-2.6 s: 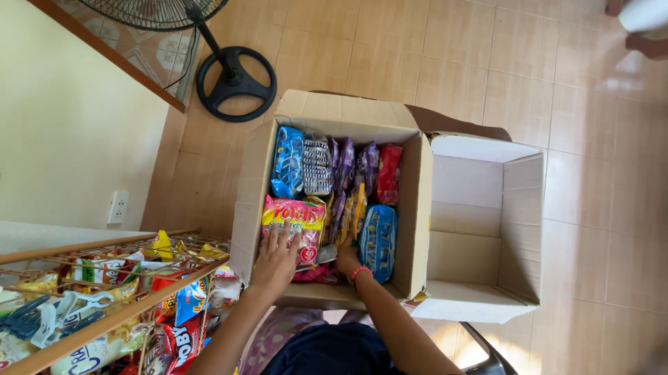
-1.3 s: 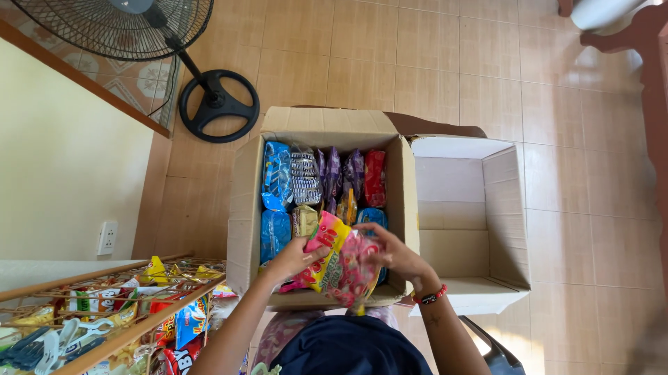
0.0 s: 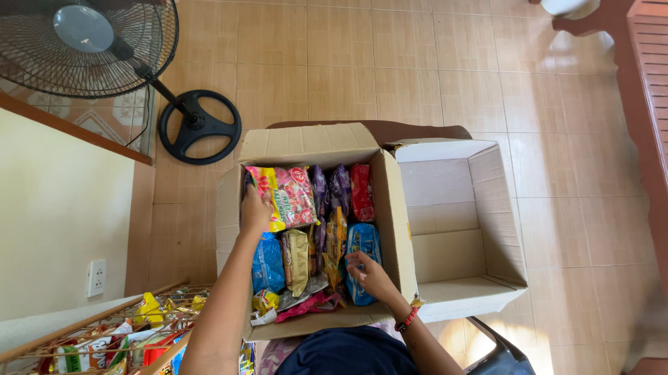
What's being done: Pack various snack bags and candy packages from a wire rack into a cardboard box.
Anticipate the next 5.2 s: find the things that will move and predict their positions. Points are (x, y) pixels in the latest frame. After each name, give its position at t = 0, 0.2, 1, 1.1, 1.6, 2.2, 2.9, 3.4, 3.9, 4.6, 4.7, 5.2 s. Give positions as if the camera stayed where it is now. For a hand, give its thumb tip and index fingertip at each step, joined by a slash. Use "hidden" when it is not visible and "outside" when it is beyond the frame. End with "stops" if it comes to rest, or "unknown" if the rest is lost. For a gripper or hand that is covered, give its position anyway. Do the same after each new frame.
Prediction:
pink and yellow Potchi candy bag: (282, 198) (285, 201) (372, 193) (372, 184) (372, 187) (372, 180) (362, 177) stops
left hand: (267, 193)/(256, 192) (275, 196)/(265, 195) (375, 214)/(368, 193) (379, 219)/(372, 193) (375, 225)/(373, 201) (367, 248)/(363, 220) (346, 257)/(345, 230) outside outside unknown
right hand: (349, 268)/(347, 259) (347, 267)/(346, 256) (363, 222)/(375, 202) (369, 215)/(375, 201) (384, 208)/(393, 190) (365, 199)/(370, 174) (370, 243)/(365, 219) outside outside unknown

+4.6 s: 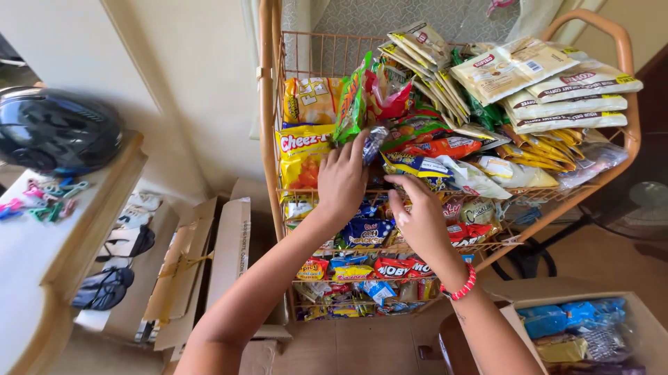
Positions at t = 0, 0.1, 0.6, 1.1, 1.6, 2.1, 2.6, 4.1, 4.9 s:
blue-purple Ding Dong snack pack: (373, 144) (370, 140) (284, 144) (279, 151) (282, 149) (347, 174) (555, 316) outside outside
green Yakee candy bag: (355, 99) (355, 99) (355, 99) (369, 64) (370, 98) (490, 156) (587, 283) (589, 326) (610, 337)
left hand: (367, 169)/(360, 130) (358, 167)/(359, 127) (299, 171)/(267, 159) (295, 179)/(261, 171) (292, 174)/(251, 175) (313, 179)/(314, 171) (535, 292)/(539, 294) (575, 329)/(578, 324) (588, 332)/(595, 327)
right hand: (388, 193)/(387, 180) (387, 195)/(385, 182) (363, 123)/(339, 101) (316, 103)/(325, 78) (376, 104)/(381, 57) (530, 129)/(565, 70) (619, 297)/(619, 280) outside (650, 369)/(667, 362)

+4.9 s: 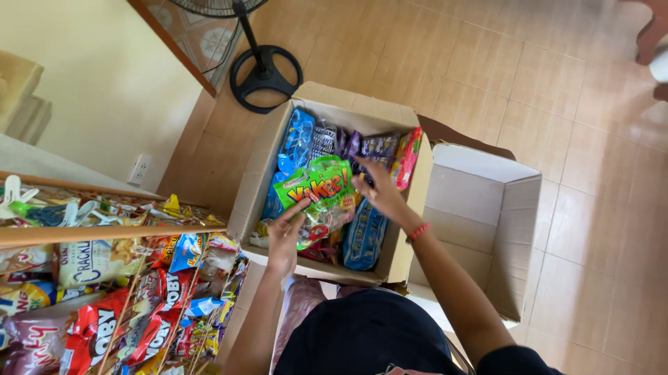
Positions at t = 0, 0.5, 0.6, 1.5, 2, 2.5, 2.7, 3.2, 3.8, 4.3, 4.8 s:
green Yakee candy bag: (318, 198) (360, 222) (363, 229) (353, 206) (362, 200) (356, 145) (354, 148) (358, 150) (350, 152) stops
left hand: (305, 217)/(307, 200) (356, 253)/(342, 209) (358, 268)/(342, 222) (360, 233)/(329, 207) (352, 246)/(331, 209) (336, 257)/(326, 232) (335, 257)/(326, 233) (339, 256)/(336, 233) (337, 236)/(336, 216) (267, 281)/(267, 265) outside
right hand: (358, 182)/(361, 159) (381, 208)/(376, 199) (379, 210)/(373, 207) (354, 230)/(371, 201) (359, 205)/(370, 194) (350, 157)/(377, 144) (350, 155)/(374, 147) (347, 169)/(350, 148) (356, 192)/(350, 173) (274, 274)/(261, 263) outside

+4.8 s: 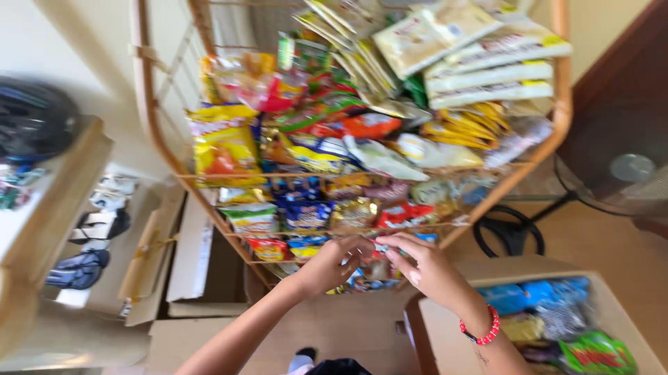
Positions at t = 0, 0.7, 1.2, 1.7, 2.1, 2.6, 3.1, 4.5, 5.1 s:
yellow Cheez-It snack bag: (223, 141) (223, 141) (217, 66) (148, 77) (177, 94) (215, 113) (202, 128) stops
red and clear Fita cracker bag: (266, 89) (266, 89) (266, 89) (266, 89) (266, 89) (266, 89) (283, 29) (176, 260) (46, 315)
left hand: (359, 263)/(373, 251) (207, 158)/(205, 127) (203, 96)/(210, 65) (140, 104)/(132, 82) (168, 120)/(164, 99) (224, 144)/(225, 117) (217, 137)/(210, 106) (137, 286)/(112, 264) outside
right hand: (388, 255)/(380, 239) (249, 135)/(237, 129) (256, 138)/(250, 131) (234, 163)/(228, 156) (248, 124)/(248, 124) (243, 98)/(233, 36) (285, 19)/outside (180, 269)/(166, 263) (35, 305)/(43, 301)

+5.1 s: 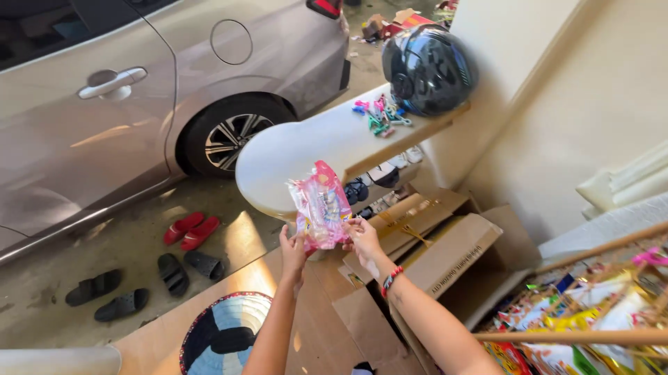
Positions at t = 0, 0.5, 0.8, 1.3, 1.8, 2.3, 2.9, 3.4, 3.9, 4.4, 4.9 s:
red and clear Fita cracker bag: (320, 208) (294, 163) (294, 163) (294, 163) hidden hidden hidden hidden hidden hidden hidden
left hand: (304, 233)/(294, 224) (309, 216)/(302, 204) (428, 257)/(440, 254) outside outside outside outside outside outside outside outside
right hand: (345, 224)/(347, 223) (340, 219)/(337, 211) (433, 269)/(432, 265) outside outside outside outside outside unknown

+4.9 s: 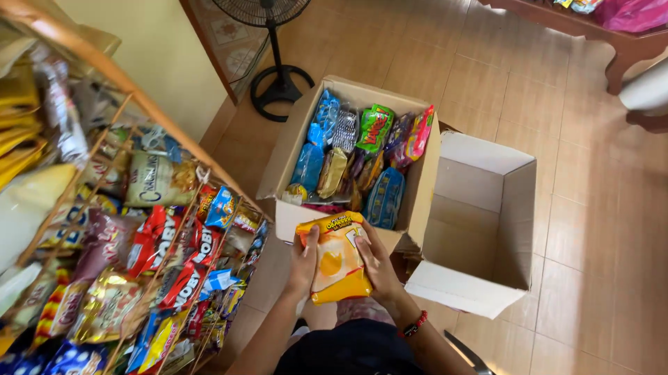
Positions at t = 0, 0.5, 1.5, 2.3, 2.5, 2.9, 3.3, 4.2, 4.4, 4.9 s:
yellow-orange Fudgee Barr pack: (336, 256) (368, 199) (358, 188) (305, 189) (309, 190) (323, 197) (365, 137) (362, 99) (365, 104) (366, 112)
left hand: (314, 228)/(319, 225) (336, 191)/(322, 193) (353, 206)/(349, 180) (295, 204)/(289, 187) (300, 207)/(301, 179) (306, 203)/(311, 192) (363, 153)/(344, 141) (367, 128)/(354, 98) (379, 131)/(361, 105) (375, 144)/(357, 108)
right hand: (361, 239)/(358, 219) (373, 201)/(375, 170) (362, 210)/(353, 180) (303, 215)/(299, 189) (307, 213)/(304, 189) (328, 214)/(323, 193) (380, 161)/(388, 145) (409, 146)/(409, 131) (401, 145)/(405, 125) (391, 138)/(389, 125)

